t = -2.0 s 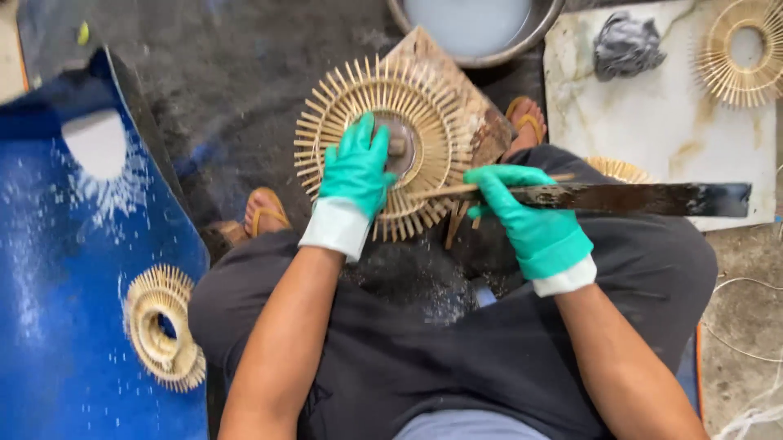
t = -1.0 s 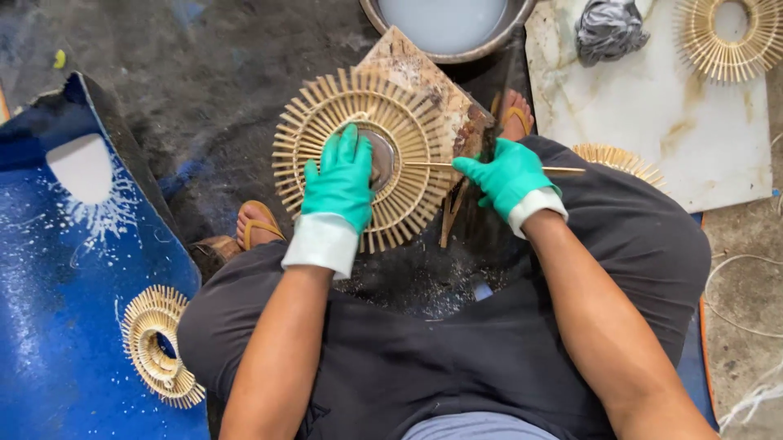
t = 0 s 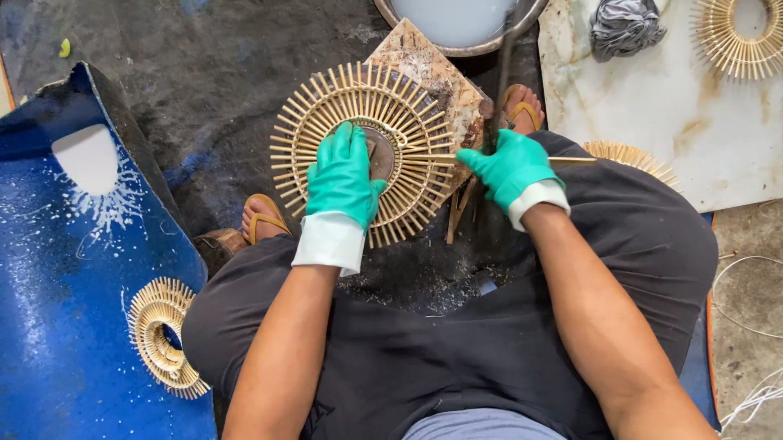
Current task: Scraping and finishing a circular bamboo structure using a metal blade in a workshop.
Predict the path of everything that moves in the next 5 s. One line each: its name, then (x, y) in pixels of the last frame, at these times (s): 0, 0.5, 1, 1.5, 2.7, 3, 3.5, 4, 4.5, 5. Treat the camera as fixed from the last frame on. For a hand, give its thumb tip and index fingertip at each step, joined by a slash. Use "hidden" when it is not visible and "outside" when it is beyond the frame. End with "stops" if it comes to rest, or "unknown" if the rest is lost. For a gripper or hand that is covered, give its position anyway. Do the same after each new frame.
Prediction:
spoked bamboo ring: (362, 155) (360, 157) (357, 150) (360, 151) (370, 160) (366, 147) (262, 166) (299, 171) (343, 165) (335, 168)
long dark metal blade: (495, 122) (502, 127) (479, 121) (494, 121) (575, 113) (584, 112) (518, 141) (488, 148) (480, 170) (460, 173)
thin bamboo stick: (495, 158) (502, 159) (488, 161) (496, 155) (537, 138) (555, 141) (494, 117) (463, 190) (449, 203) (449, 203)
left hand: (381, 182)/(355, 128) (369, 177)/(357, 131) (376, 181)/(353, 128) (380, 178)/(347, 125) (372, 242)/(384, 210) (315, 228)/(318, 198) (213, 246)/(194, 230) (245, 229)/(238, 214) (280, 207)/(275, 193) (290, 198)/(235, 184)
right hand: (459, 154)/(483, 152) (464, 155)/(487, 153) (446, 159)/(469, 156) (457, 151)/(488, 151) (526, 106)/(524, 120) (538, 109)/(536, 112) (522, 120)/(500, 117) (484, 132)/(455, 140) (468, 144)/(450, 152) (434, 178)/(435, 177)

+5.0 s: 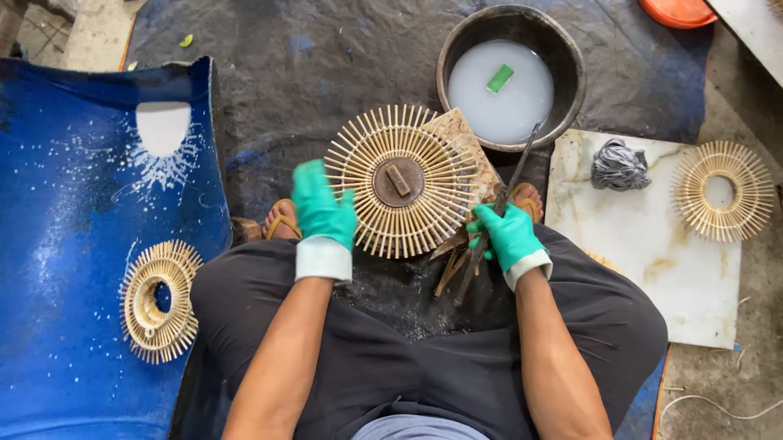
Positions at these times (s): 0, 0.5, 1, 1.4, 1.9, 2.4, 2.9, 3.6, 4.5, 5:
spoked bamboo ring: (399, 181) (401, 175) (404, 174) (409, 177) (411, 174) (411, 187) (413, 181) (414, 181) (414, 183) (414, 188)
long dark metal blade: (499, 210) (538, 285) (504, 288) (502, 294) (506, 281) (503, 297) (507, 283) (508, 284) (510, 280) (508, 289)
round brown turntable with center block: (399, 181) (405, 173) (405, 173) (408, 177) (410, 174) (411, 183) (413, 178) (414, 178) (417, 179) (416, 184)
left hand: (354, 193)/(321, 166) (418, 200)/(419, 159) (417, 192)/(420, 158) (419, 198)/(431, 155) (419, 198)/(439, 161) (424, 204)/(427, 164) (427, 197)/(435, 175) (431, 213)/(433, 161) (430, 213)/(433, 170) (433, 215)/(438, 168)
right hand: (479, 207)/(477, 210) (534, 258)/(510, 251) (513, 264)/(506, 245) (506, 258)/(496, 242) (509, 252)/(500, 237) (506, 258)/(495, 243) (509, 255)/(501, 240) stops

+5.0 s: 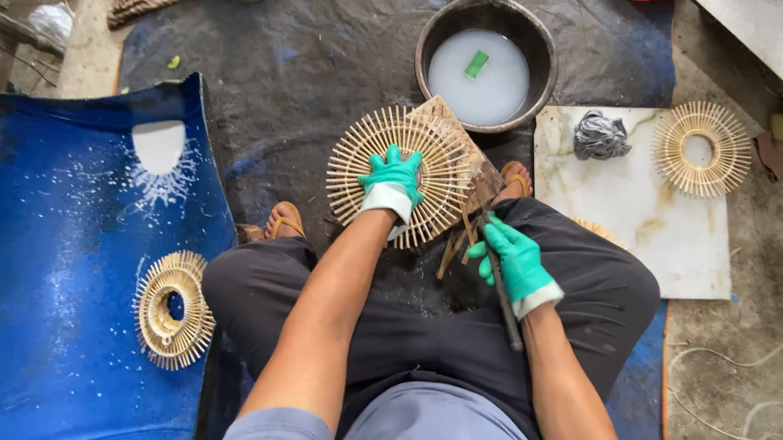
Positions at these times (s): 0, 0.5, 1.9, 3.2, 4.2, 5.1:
left hand: (418, 200)/(419, 155) (419, 199)/(423, 164) (416, 198)/(421, 164) (412, 188)/(423, 162) (400, 210)/(418, 158) (399, 208)/(415, 159)

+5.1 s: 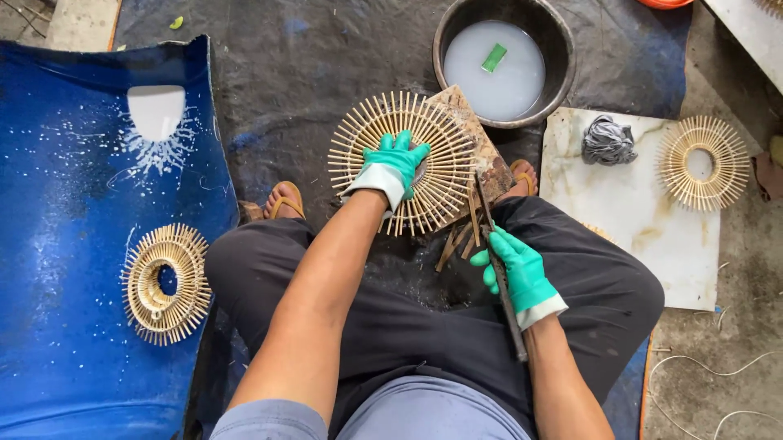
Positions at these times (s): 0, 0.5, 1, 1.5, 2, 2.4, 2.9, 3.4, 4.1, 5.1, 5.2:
long dark metal blade: (499, 264) (495, 262) (495, 259) (497, 259) (498, 258) (503, 260) (501, 257) (502, 260) (503, 261) (488, 276) (489, 275)
left hand: (407, 204)/(427, 154) (415, 186)/(421, 152) (413, 194)/(420, 142) (417, 193)/(427, 155) (412, 187)/(420, 152) (422, 194)/(431, 146) (415, 193)/(424, 136) (424, 191)/(433, 144) (426, 190)/(434, 150) (433, 184)/(422, 131) (432, 186)/(422, 132)

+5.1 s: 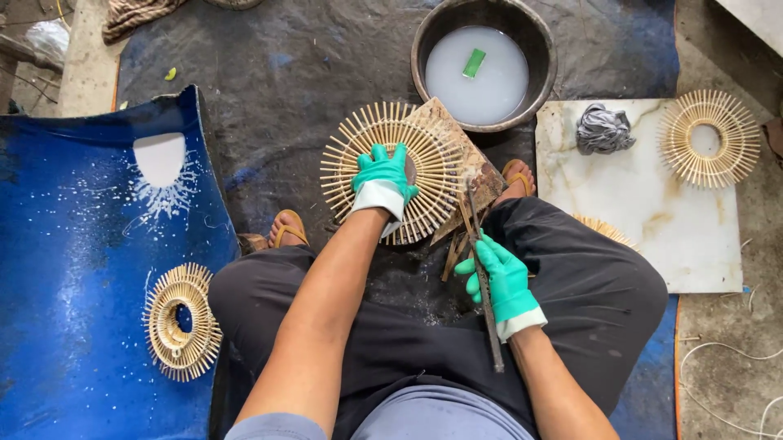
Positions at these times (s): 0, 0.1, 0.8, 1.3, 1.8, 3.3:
long dark metal blade: (483, 279) (484, 278) (491, 258) (495, 259) (503, 254) (441, 261)
left hand: (419, 195)/(402, 145) (418, 196)/(402, 146) (416, 196)/(401, 148) (399, 206)/(378, 160) (360, 206)/(333, 197) (350, 196)/(352, 187)
right hand: (481, 246)/(476, 233) (482, 244)/(477, 231) (489, 230)/(483, 218) (492, 227)/(487, 214) (501, 226)/(495, 213) (434, 228)/(427, 211)

